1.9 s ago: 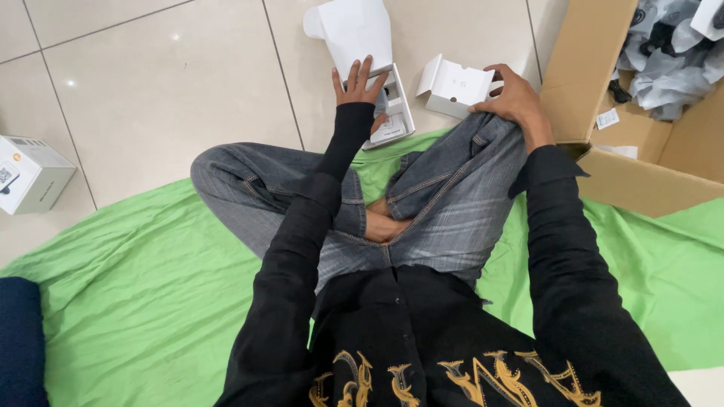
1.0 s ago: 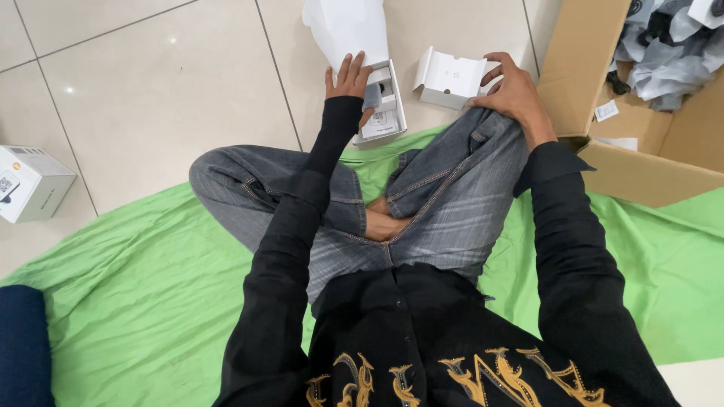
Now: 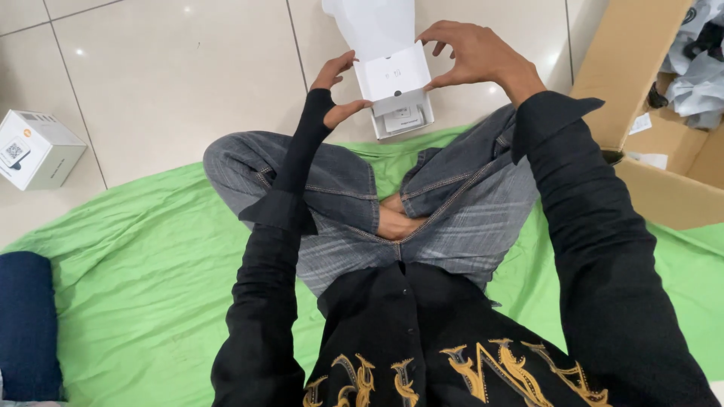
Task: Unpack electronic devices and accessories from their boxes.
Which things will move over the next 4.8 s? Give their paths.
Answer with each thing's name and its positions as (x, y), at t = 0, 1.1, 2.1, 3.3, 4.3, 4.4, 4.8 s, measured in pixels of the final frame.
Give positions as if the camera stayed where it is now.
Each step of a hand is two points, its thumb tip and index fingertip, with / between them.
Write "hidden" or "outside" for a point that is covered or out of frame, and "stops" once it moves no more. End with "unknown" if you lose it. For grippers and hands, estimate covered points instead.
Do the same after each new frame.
white product box with QR device picture: (402, 118) (403, 105) (400, 101) (403, 99) (402, 100) (400, 97) (394, 96)
left hand: (369, 105)/(351, 50) (376, 95)/(354, 54) (386, 113)/(371, 70) (391, 107)/(374, 70) (349, 33)/(352, 28) (345, 29)/(357, 23) (325, 29)/(354, 41)
right hand: (428, 94)/(419, 39) (417, 77)/(427, 35) (413, 111)/(419, 55) (413, 143)/(405, 136) (441, 27)/(435, 28) (437, 17)/(427, 22) (442, 8)/(419, 28)

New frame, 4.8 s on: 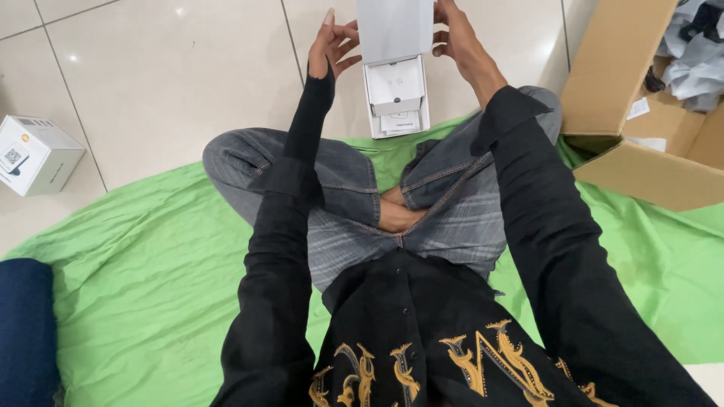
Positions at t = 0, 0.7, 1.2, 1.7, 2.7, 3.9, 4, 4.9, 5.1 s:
white product box with QR device picture: (396, 90) (399, 100) (404, 96) (401, 107) (399, 91) (384, 82) (385, 82) (388, 91) (387, 88)
left hand: (325, 24)/(354, 36) (364, 64)/(369, 59) (370, 73)/(375, 64) (374, 94)/(366, 84) (387, 118)/(372, 62) (346, 52)/(359, 39) (340, 51)/(353, 34) (374, 105)/(349, 83) (374, 100)/(349, 73)
right hand: (442, 1)/(419, 21) (428, 52)/(418, 56) (431, 58)/(424, 48) (427, 87)/(428, 68) (431, 61)/(428, 41) (423, 41)/(409, 32) (421, 42)/(409, 31) (405, 105)/(412, 55) (406, 98)/(409, 53)

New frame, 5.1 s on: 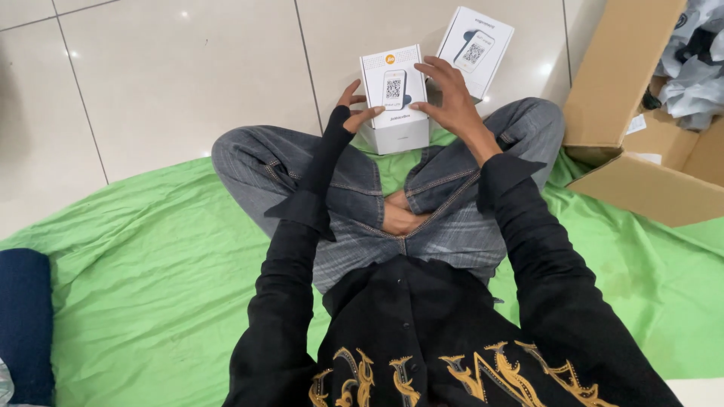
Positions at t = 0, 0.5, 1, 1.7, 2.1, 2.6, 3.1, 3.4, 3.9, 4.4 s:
white product box with QR device picture: (395, 99) (399, 87) (397, 91) (392, 79) (361, 72) (132, 189) (62, 198) stops
white product box with QR device picture: (475, 52) (475, 52) (475, 52) (475, 52) (475, 52) (475, 52) (475, 52) (504, 32) (469, 40) (389, 111)
left hand: (379, 110)/(355, 81) (383, 121)/(362, 97) (377, 132)/(363, 97) (374, 125)/(374, 82) (364, 102)/(331, 73) (158, 220)/(116, 223) (202, 139)/(150, 118) (386, 77)/(358, 34) (441, 100)/(418, 51) (359, 108)/(337, 93)
right hand: (413, 110)/(418, 66) (417, 126)/(430, 91) (416, 132)/(429, 97) (415, 118)/(414, 84) (381, 90)/(387, 77) (131, 244)/(137, 221) (284, 105)/(286, 96) (532, 30)/(539, 12) (482, 69)/(496, 53) (441, 118)/(439, 110)

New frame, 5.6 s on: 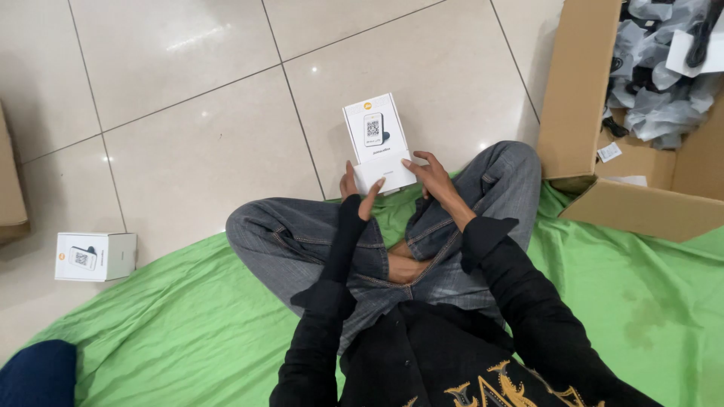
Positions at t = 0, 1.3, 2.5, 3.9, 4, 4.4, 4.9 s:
white product box with QR device picture: (378, 141) (370, 154) (376, 168) (398, 151) stops
white cardboard insert: hidden (371, 156) (376, 164) (550, 110) stops
left hand: (380, 180)/(348, 166) (311, 70)/(295, 43) (380, 189)/(362, 140) (569, 123)/(598, 88) (607, 129)/(645, 92) (590, 138)/(610, 120) (601, 136)/(612, 118)
right hand: (406, 161)/(417, 154) (404, 172)/(408, 166) (396, 174)/(372, 146) (649, 119)/(673, 99) (680, 116)/(703, 98) (648, 117)/(676, 90) (628, 143)/(639, 119)

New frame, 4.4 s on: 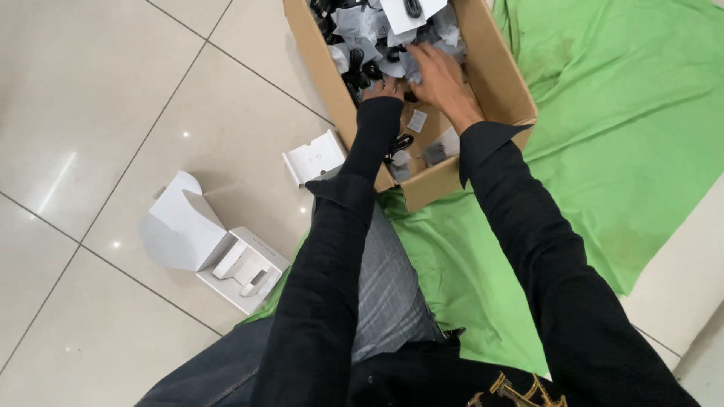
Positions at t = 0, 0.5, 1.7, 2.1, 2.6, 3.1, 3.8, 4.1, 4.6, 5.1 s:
white product box with QR device picture: (242, 269) (242, 269) (242, 269) (242, 269) (242, 269) (242, 269) (242, 269) (242, 269) (221, 242) (210, 255)
coiled black cable: (402, 144) (402, 144) (496, 152) (433, 152) (315, 150) (203, 272) (212, 256) (212, 256) (188, 277) (85, 372)
plastic-wrapped power adapter: hidden (418, 86) (478, 100) (467, 89) (369, 87) (225, 237) (231, 260) (242, 267) (241, 266) (232, 260)
left hand: (391, 112)/(393, 88) (408, 92)/(404, 73) (491, 159)/(506, 149) (490, 164)/(486, 147) (318, 160)/(309, 159) (206, 281)/(197, 281) (253, 264)/(213, 243) (262, 271)/(225, 240) (215, 253)/(209, 245) (204, 263)/(190, 247)
right hand: (409, 77)/(407, 45) (418, 98)/(411, 75) (479, 113)/(475, 97) (464, 101)/(465, 82) (376, 95)/(371, 70) (231, 240)/(230, 225) (233, 265)/(223, 243) (246, 290)/(207, 272) (254, 271)/(233, 258) (246, 264)/(222, 253)

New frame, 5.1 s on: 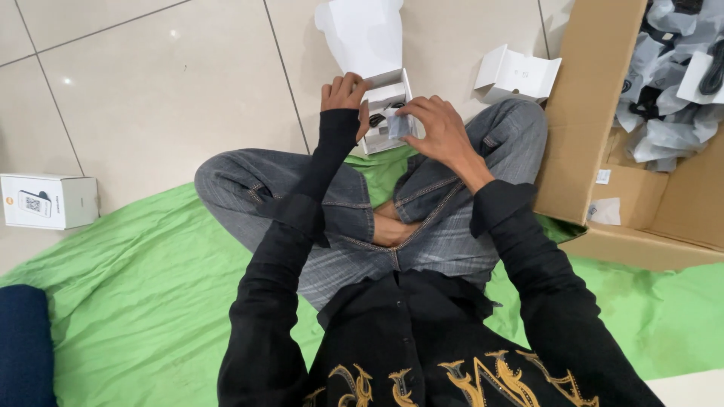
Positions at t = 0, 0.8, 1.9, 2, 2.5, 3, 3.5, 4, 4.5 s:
white product box with QR device picture: (382, 106) (386, 119) (395, 112) (394, 113) (389, 112) (390, 129) stops
white cardboard insert: (518, 76) (518, 76) (518, 76) (494, 71) (507, 67) (407, 81) (383, 97) (383, 96) (384, 90)
plastic-wrapped power adapter: (399, 125) (381, 103) (387, 104) (385, 104) (383, 105) hidden hidden hidden hidden
left hand: (363, 108)/(370, 85) (380, 121)/(373, 67) (382, 118)/(378, 70) (382, 118)/(377, 70) (384, 123)/(377, 61) (387, 121)/(374, 59) (356, 120)/(344, 69) (359, 121)/(346, 70) (365, 120)/(336, 65)
right hand: (404, 139)/(400, 113) (394, 116)/(386, 92) (435, 96)/(431, 75) (491, 77)/(496, 52) (519, 95)/(523, 49) (433, 101)/(403, 58) (415, 111)/(397, 57) (413, 105)/(395, 54) (416, 105)/(408, 47)

